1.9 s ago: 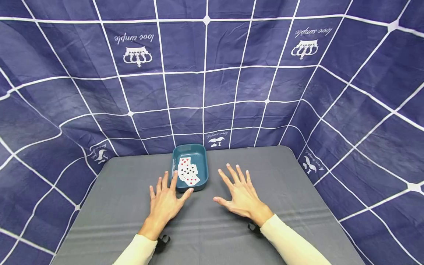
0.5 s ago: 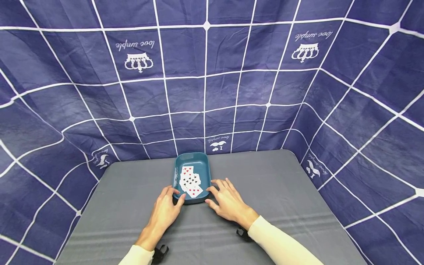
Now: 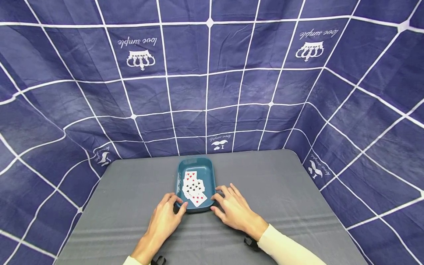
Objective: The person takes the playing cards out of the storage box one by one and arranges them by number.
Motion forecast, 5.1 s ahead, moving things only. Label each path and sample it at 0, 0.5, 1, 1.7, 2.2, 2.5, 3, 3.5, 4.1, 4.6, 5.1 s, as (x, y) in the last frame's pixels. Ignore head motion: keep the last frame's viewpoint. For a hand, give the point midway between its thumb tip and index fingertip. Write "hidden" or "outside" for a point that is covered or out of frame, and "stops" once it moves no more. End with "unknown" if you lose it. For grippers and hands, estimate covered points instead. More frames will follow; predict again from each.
eight of spades card: (193, 187) (195, 192) (194, 192) (194, 192) (194, 193) (193, 194) (192, 193) (193, 190) (198, 182) (208, 178) (221, 182)
left hand: (181, 208) (183, 209) (186, 198) stops
right hand: (209, 207) (212, 213) (209, 204) (191, 192) (191, 196) (191, 197) (187, 196) (188, 194) (192, 187) (203, 181) (214, 186)

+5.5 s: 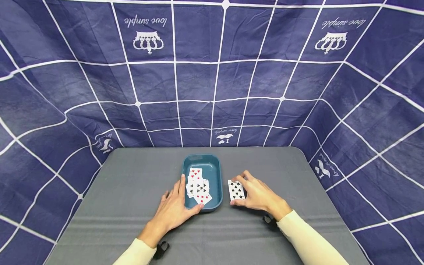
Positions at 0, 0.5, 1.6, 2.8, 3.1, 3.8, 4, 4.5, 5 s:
eight of spades card: (237, 191) (239, 206) (238, 206) (238, 209) stops
right hand: (229, 195) (232, 211) (232, 209) (200, 182) (194, 182) (190, 192) stops

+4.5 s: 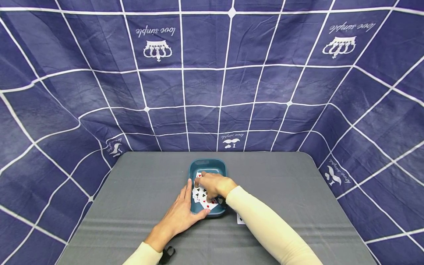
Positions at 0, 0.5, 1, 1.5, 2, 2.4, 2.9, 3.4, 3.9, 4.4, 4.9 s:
seven of clubs card: (202, 194) (202, 192) (202, 188) (206, 182) (212, 180) (217, 177) (227, 174) (238, 173) (242, 179) (242, 185) (241, 185)
right hand: (199, 198) (198, 196) (197, 192) (200, 187) (204, 184) (211, 180) (219, 176) (230, 175) (235, 181) (235, 187) (235, 187)

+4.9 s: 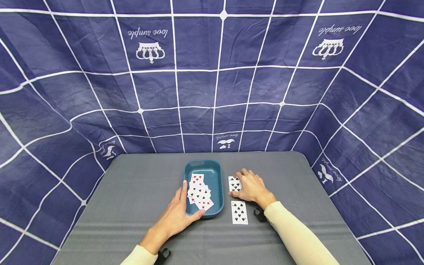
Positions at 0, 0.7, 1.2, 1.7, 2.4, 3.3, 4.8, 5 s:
right hand: (229, 187) (229, 187) (229, 183) (225, 175) (208, 174) (194, 193) (196, 199) (196, 199)

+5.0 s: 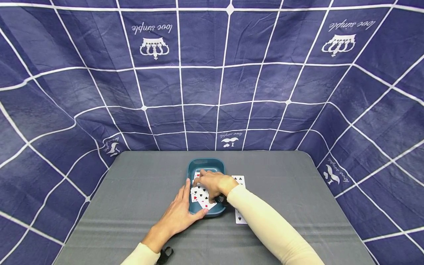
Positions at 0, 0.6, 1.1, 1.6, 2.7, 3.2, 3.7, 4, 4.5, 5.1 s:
six of spades card: (201, 194) (201, 192) (202, 190) (204, 184) (216, 167) (226, 162) (234, 162) stops
right hand: (199, 198) (199, 196) (196, 194) (197, 189) (211, 171) (221, 166) (230, 165) stops

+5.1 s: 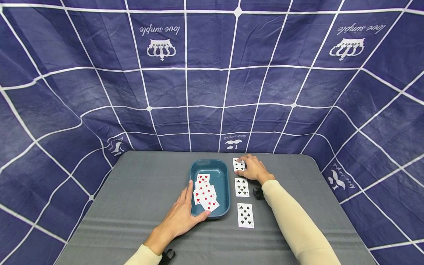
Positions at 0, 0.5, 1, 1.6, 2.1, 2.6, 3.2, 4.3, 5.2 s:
right hand: (234, 168) (234, 168) (234, 166) (235, 163) (232, 161) (224, 161) (212, 166) (198, 183) (200, 196)

